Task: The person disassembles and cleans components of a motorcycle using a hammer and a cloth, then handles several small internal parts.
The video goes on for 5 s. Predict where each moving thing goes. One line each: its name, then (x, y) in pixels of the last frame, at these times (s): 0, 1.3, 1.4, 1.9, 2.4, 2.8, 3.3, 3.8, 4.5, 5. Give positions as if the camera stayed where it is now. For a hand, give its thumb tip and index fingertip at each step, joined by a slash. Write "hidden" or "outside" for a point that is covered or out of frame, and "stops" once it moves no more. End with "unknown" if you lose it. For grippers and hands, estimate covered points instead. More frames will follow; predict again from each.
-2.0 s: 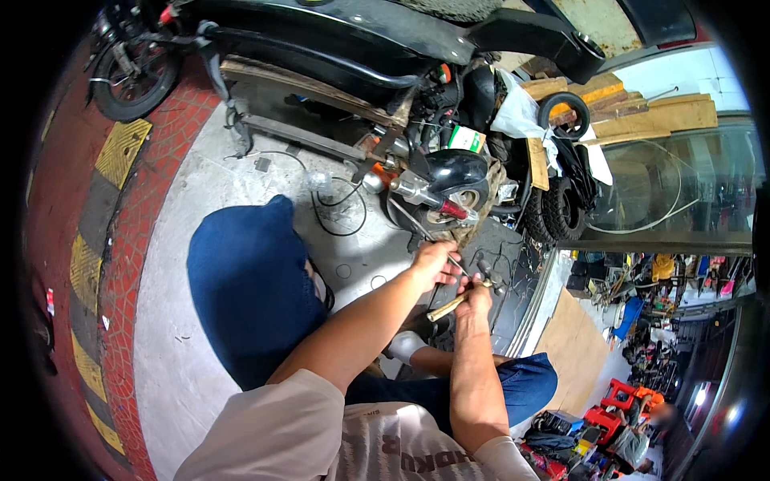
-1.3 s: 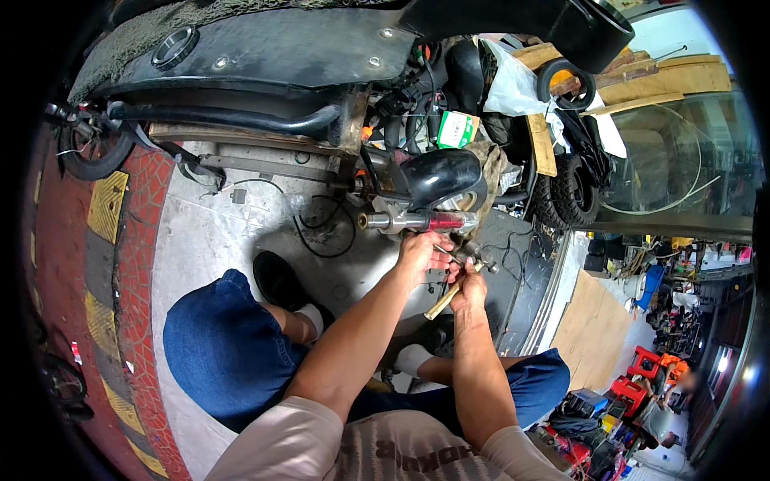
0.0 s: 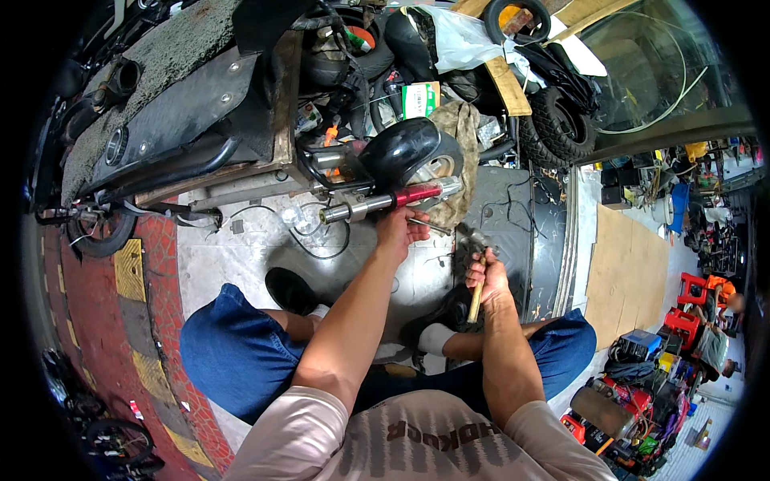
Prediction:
wooden-handled ball-peen hammer: (479, 274) (385, 293) (389, 296) (398, 294) stops
long metal screwdriver: (420, 222) (340, 240) (339, 239) (358, 280) (358, 280) (358, 280) (358, 280) (358, 280) hidden hidden
front fork assembly with wheel and black fender: (407, 174) (407, 174) (407, 174) (406, 176) (417, 176) (420, 178) (425, 179) (425, 167) stops
greasy dark bearing ring: hidden hidden hidden hidden hidden hidden (256, 222) (273, 234) (337, 249) (352, 241)
left hand: (410, 211)/(420, 212) (366, 254)/(370, 262) (365, 253)/(369, 263) (321, 203)/(327, 205) (306, 182)/(314, 178) (299, 186)/(303, 185) (247, 207)/(251, 220) (242, 240)/(277, 236) (299, 258)/(329, 238) (332, 266)/(359, 221)
right hand: (490, 247)/(477, 256) (378, 288)/(381, 275) (382, 292)/(385, 278) (444, 237)/(450, 226) (311, 206)/(315, 161) (306, 209)/(312, 175) (304, 188)/(309, 161) (343, 143)/(351, 135) (378, 267)/(375, 252) (367, 271)/(361, 251)

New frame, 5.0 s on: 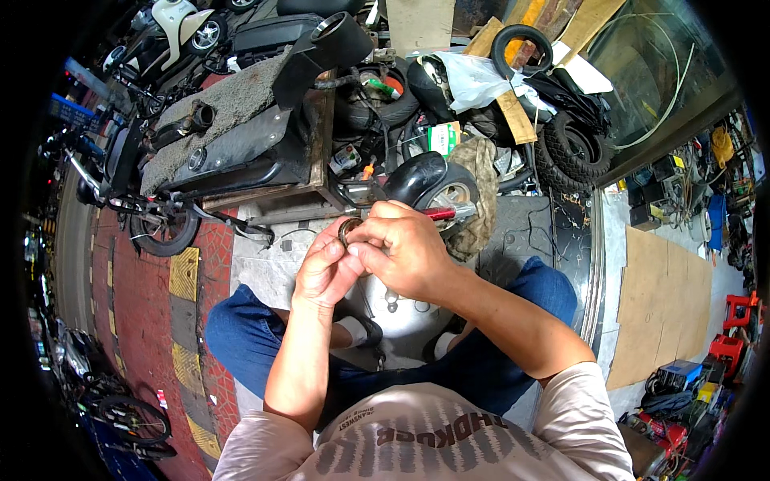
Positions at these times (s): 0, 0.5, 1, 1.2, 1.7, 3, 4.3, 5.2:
left hand: (334, 245)/(361, 222) (341, 240)/(364, 215) (336, 233)/(361, 218) (335, 235)/(361, 224) (355, 242)/(359, 206) (368, 247)/(352, 214) (372, 250)/(350, 213) (359, 249)/(346, 216)
right hand: (359, 253)/(357, 239) (362, 242)/(361, 232) (363, 249)/(363, 236) (363, 251)/(365, 238) (366, 234)/(364, 234) (371, 230)/(368, 230) (369, 234)/(369, 236) (372, 240)/(369, 231)

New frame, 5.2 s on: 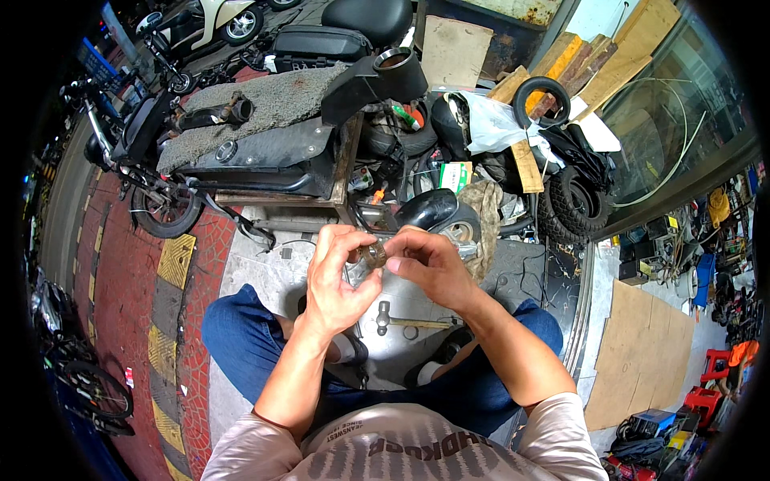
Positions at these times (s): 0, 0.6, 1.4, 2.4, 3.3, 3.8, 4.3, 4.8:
dirty beige cloth: (485, 214) (485, 214) (485, 214) (485, 214) (494, 220) (489, 235) (498, 269) (471, 282)
left hand: (375, 272)/(371, 239) (341, 254)/(328, 222) (405, 310)/(391, 305) (461, 300)/(447, 296) (482, 275)/(469, 265) (462, 278)/(456, 288) (454, 273)/(461, 276) (420, 276)/(429, 289)
right hand: (389, 265)/(386, 257) (423, 220)/(420, 219) (592, 229)/(579, 225) (627, 240)/(609, 233) (632, 237)/(616, 233) (616, 235)/(606, 230) (515, 252)/(517, 257) (469, 271)/(455, 264)

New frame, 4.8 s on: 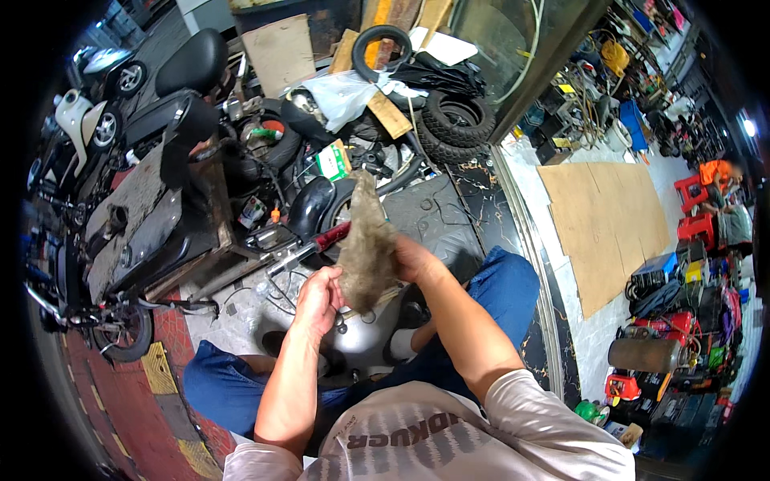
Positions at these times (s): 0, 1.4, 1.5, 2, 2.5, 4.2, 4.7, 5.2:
dirty beige cloth: (366, 247) (301, 233) (294, 238) (324, 198) (235, 238) (266, 227) (254, 244) (297, 232)
front fork assembly with wheel and black fender: (322, 220) (322, 220) (322, 220) (322, 220) (309, 241) (318, 236) stops
left hand: (329, 266)/(345, 272) (342, 258)/(363, 246) (355, 264)/(371, 249) (332, 274)/(343, 275) (300, 259)/(296, 265) stops
right hand: (371, 236)/(357, 237) (353, 253)/(351, 242) (361, 247)/(358, 244) (387, 156)/(367, 155) (293, 227)/(291, 228) (303, 198)/(306, 201) (306, 232)/(307, 240) (332, 224)/(326, 226)

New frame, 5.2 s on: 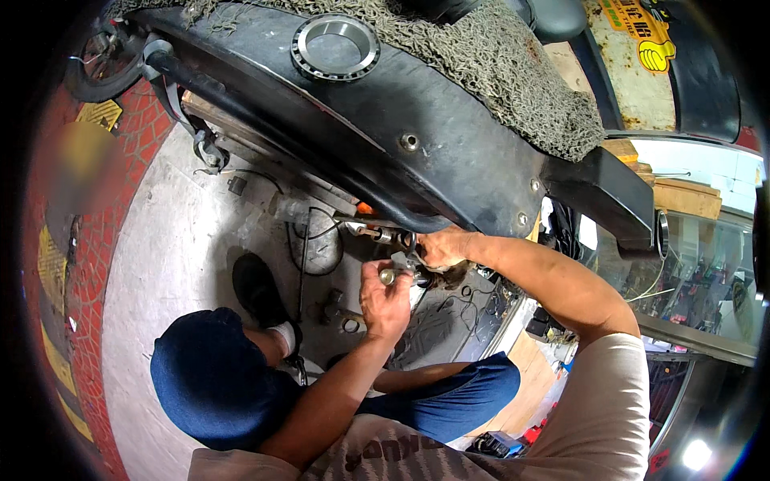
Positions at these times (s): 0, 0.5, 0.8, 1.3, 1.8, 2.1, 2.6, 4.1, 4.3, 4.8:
dirty beige cloth: (443, 269) (481, 249) (537, 295) (605, 379) (457, 375) (329, 317) (292, 278) (367, 268) (367, 266) (353, 268)
front fork assembly with wheel and black fender: (411, 256) (416, 251) (433, 250) (433, 250) (433, 250) (433, 250) (423, 247) (416, 263) (412, 260) (400, 236)
left hand: (401, 269)/(383, 263) (403, 273)/(381, 264) (395, 297)/(392, 296) (427, 361)/(426, 364) (448, 385)/(451, 377) (326, 304)/(341, 284) (321, 279)/(304, 256) (399, 286)/(404, 255) (395, 273)/(397, 243) (383, 268)/(397, 250)
right hand: (423, 247)/(411, 237) (524, 253)/(520, 235) (593, 322)/(594, 309) (654, 402)/(661, 384) (508, 413)/(524, 389) (405, 371)/(407, 354) (411, 269)/(419, 255) (496, 245)/(477, 259) (493, 241)/(472, 253) (488, 233)/(470, 246)

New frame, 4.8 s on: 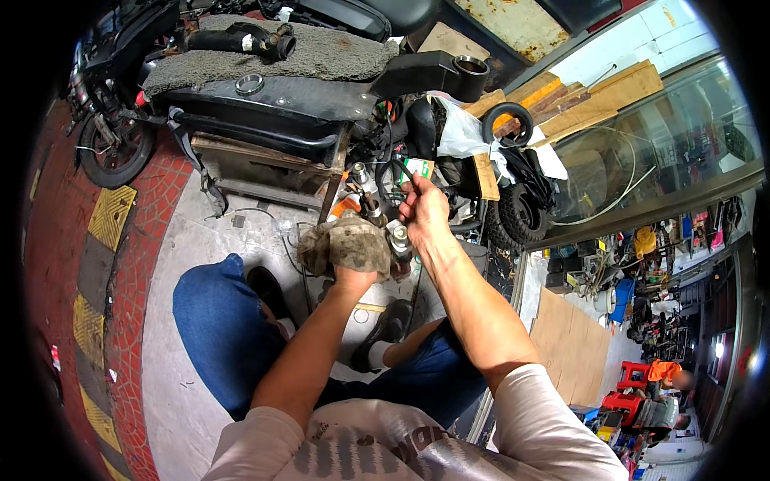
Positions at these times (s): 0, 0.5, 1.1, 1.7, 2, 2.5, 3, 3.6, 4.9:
dirty beige cloth: (345, 247) (350, 251) (349, 244) (348, 243) (345, 234) (323, 224) (316, 232) stops
front fork assembly with wheel and black fender: (380, 220) (393, 233) (390, 238) (388, 236) (386, 234) (392, 241) (390, 224) (381, 218) (380, 218)
shiny silver roller bearing: (249, 84) (249, 84) (249, 84) (249, 84) (249, 84) (249, 84) (249, 84) (249, 84) (266, 98)
left hand: (367, 240)/(376, 226) (380, 254)/(373, 233) (361, 248)/(361, 229) (370, 245)/(368, 227) (357, 238)/(354, 223) (314, 215)/(308, 208) (328, 210)/(321, 194) (350, 233)/(342, 224) (259, 103)/(260, 104)
right hand: (429, 178)/(417, 191) (442, 181)/(430, 192) (438, 186)/(429, 198) (432, 185)/(425, 199) (428, 181)/(420, 198) (458, 183)/(448, 196) (452, 161)/(438, 176) (456, 163)/(447, 178) (449, 163)/(438, 178)

